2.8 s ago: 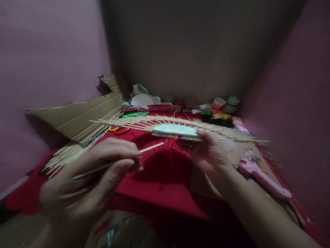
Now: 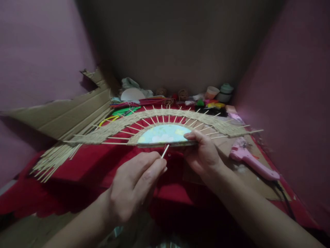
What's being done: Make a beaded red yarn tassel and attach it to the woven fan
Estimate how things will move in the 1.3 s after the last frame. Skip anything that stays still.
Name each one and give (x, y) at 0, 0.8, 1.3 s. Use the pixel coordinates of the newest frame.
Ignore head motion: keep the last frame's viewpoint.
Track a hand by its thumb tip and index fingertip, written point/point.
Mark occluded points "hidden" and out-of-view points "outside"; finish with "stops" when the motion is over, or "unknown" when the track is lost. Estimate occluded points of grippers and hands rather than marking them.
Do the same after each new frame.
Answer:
thin wooden stick: (162, 157) (139, 154) (157, 153)
left hand: (158, 170)/(166, 163) (142, 154)/(151, 152) (157, 163)/(166, 157)

